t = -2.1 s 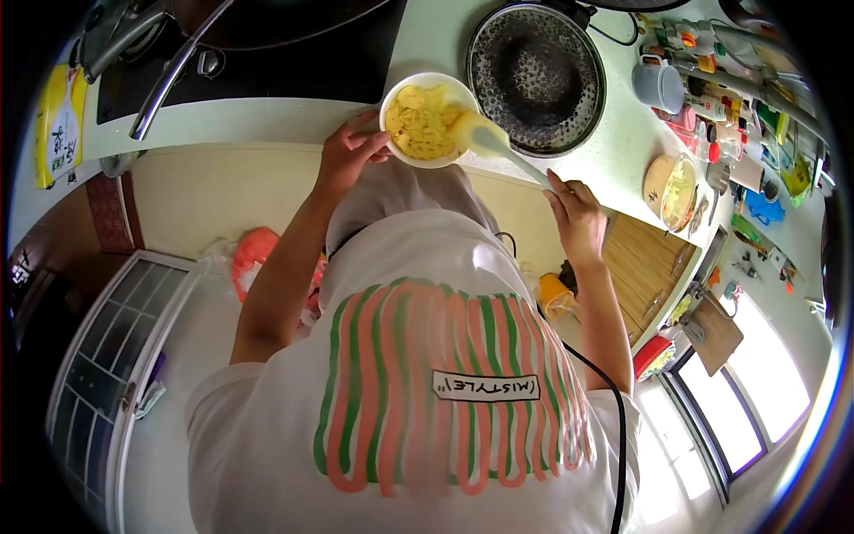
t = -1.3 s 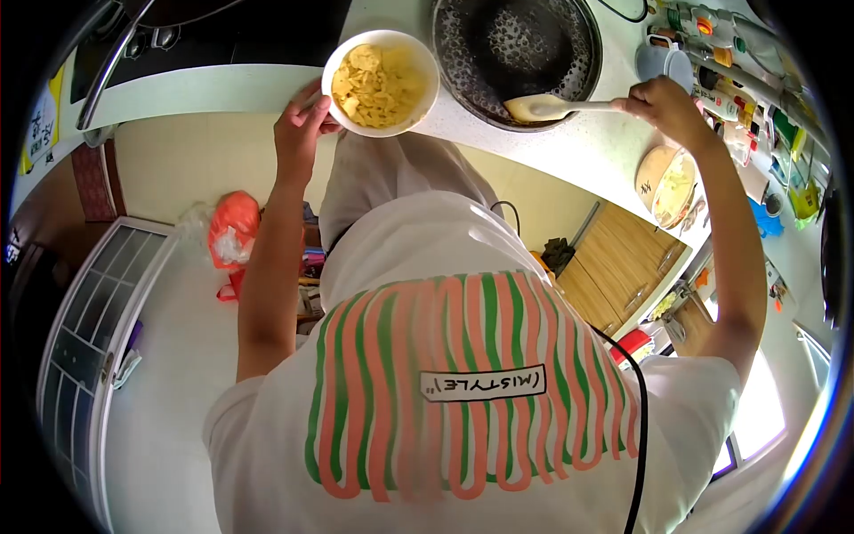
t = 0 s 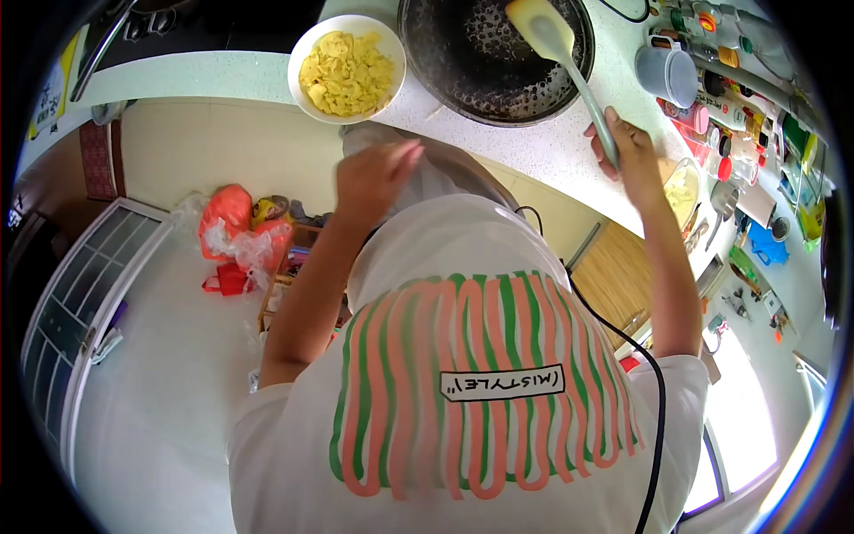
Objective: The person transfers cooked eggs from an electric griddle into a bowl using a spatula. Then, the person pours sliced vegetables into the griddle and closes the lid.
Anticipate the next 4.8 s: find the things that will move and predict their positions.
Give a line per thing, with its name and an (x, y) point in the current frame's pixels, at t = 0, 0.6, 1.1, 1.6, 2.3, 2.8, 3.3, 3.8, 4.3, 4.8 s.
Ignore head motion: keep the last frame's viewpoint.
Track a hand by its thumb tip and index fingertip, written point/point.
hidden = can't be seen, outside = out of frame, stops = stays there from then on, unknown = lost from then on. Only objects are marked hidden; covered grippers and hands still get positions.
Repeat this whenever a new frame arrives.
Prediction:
white bowl of scrambled eggs: (347, 69) (347, 69) (345, 70) (354, 71) (357, 71) (369, 75) (592, 175) (645, 166) (629, 152) (633, 154)
silicone spatula with yellow tip: (572, 72) (512, 104) (444, 54) (416, 90) (362, 135) (399, 114) (654, 255) (665, 211) (651, 185) (672, 184)
left hand: (399, 145)/(395, 134) (422, 139)/(414, 130) (297, 79)/(292, 61) (297, 91)/(289, 57) (308, 95)/(308, 54) (296, 101)/(307, 38) (563, 165)/(595, 113) (639, 173)/(643, 138) (626, 145)/(624, 116) (624, 156)/(608, 131)
right hand: (606, 110)/(588, 135) (552, 169)/(548, 160) (528, 98)/(492, 65) (422, 93)/(431, 85) (405, 187)/(388, 156) (449, 233)/(442, 188) (642, 351)/(665, 325) (670, 272)/(677, 251) (675, 230)/(675, 216) (699, 220)/(698, 216)

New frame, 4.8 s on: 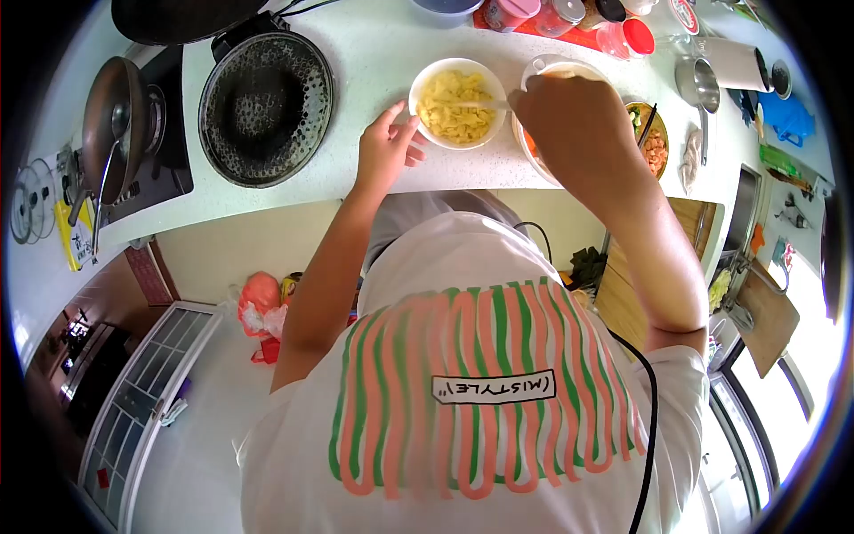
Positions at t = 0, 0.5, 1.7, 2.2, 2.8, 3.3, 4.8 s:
white bowl of scrambled eggs: (458, 104) (458, 94) (463, 83) stops
silicone spatula with yellow tip: (487, 104) (517, 105) (476, 95) (460, 111) stops
cream plastic colander bowl: (554, 100) (554, 100) (554, 100) (554, 100) (577, 128) (476, 51) (266, 68)
sliced carrots and onions: (532, 138) (532, 138) (532, 138) (532, 138) (572, 127) (460, 43) (205, 118)
left hand: (419, 119)/(405, 105) (422, 117)/(408, 100) (467, 152)/(464, 133) (447, 143)/(427, 107) (535, 147)/(521, 139) (320, 107)/(330, 85) (195, 167)/(191, 144)
right hand: (538, 119)/(531, 116) (564, 136)/(558, 131) (469, 193)/(484, 141) (547, 134)/(592, 101) (614, 187)/(623, 172) (496, 158)/(486, 121) (264, 150)/(264, 110)

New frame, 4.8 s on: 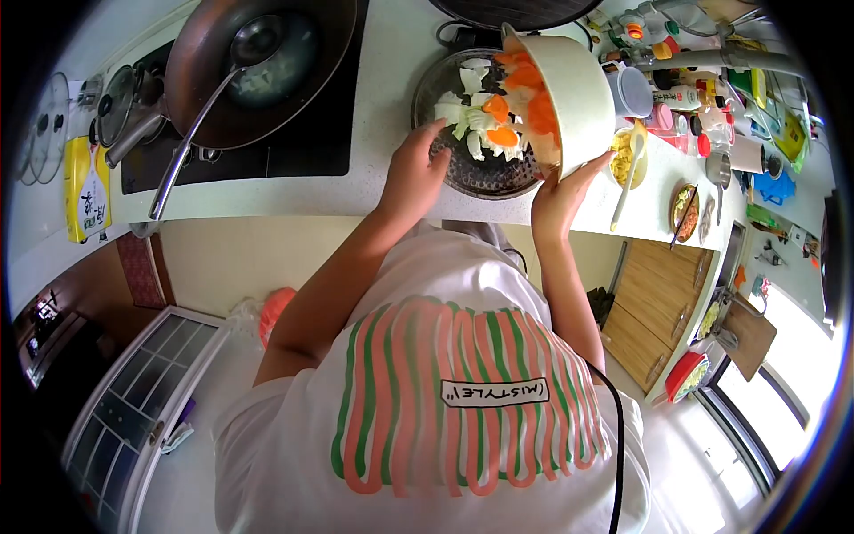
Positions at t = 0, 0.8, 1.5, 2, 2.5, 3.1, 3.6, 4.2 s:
cream plastic colander bowl: (562, 103) (580, 98) (635, 144) (628, 137) (580, 92) (632, 103) (696, 237) (665, 218)
sliced carrots and onions: (500, 109) (485, 106) (501, 116) (496, 115) (508, 127) (495, 117) (505, 119) (519, 119)
left hand: (447, 150)/(442, 121) (451, 128)/(449, 99) (508, 139)/(530, 120) (518, 149)/(534, 114) (519, 120)/(546, 104) (503, 130)/(518, 113) (509, 136)/(530, 117) (523, 170)/(552, 143)
right hand: (557, 172)/(613, 154) (583, 171)/(634, 152) (615, 203)/(621, 184) (606, 202)/(643, 181) (586, 161)/(627, 137) (623, 163)/(632, 143) (680, 277)/(680, 276) (655, 251)/(646, 246)

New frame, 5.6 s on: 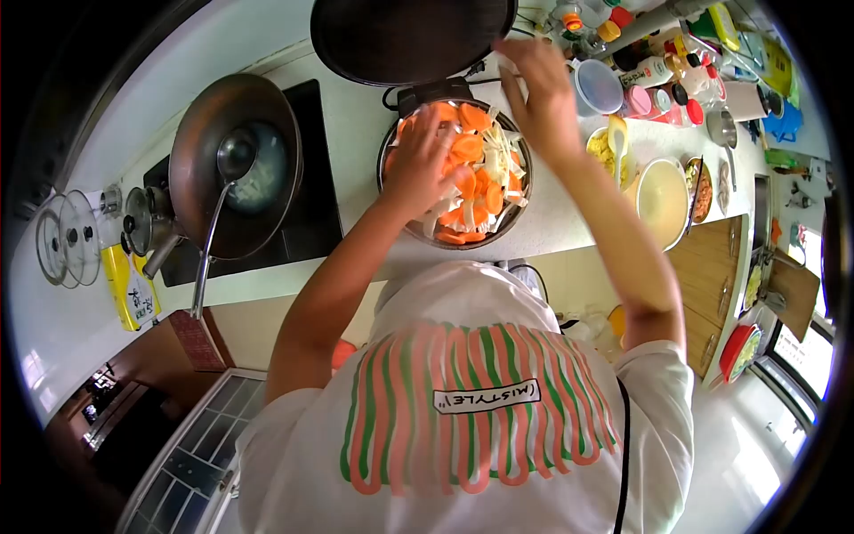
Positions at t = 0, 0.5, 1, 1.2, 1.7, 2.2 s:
black hinged electric griddle lid: (412, 32) (412, 32) (435, 44) (455, 142) (448, 137) (445, 130)

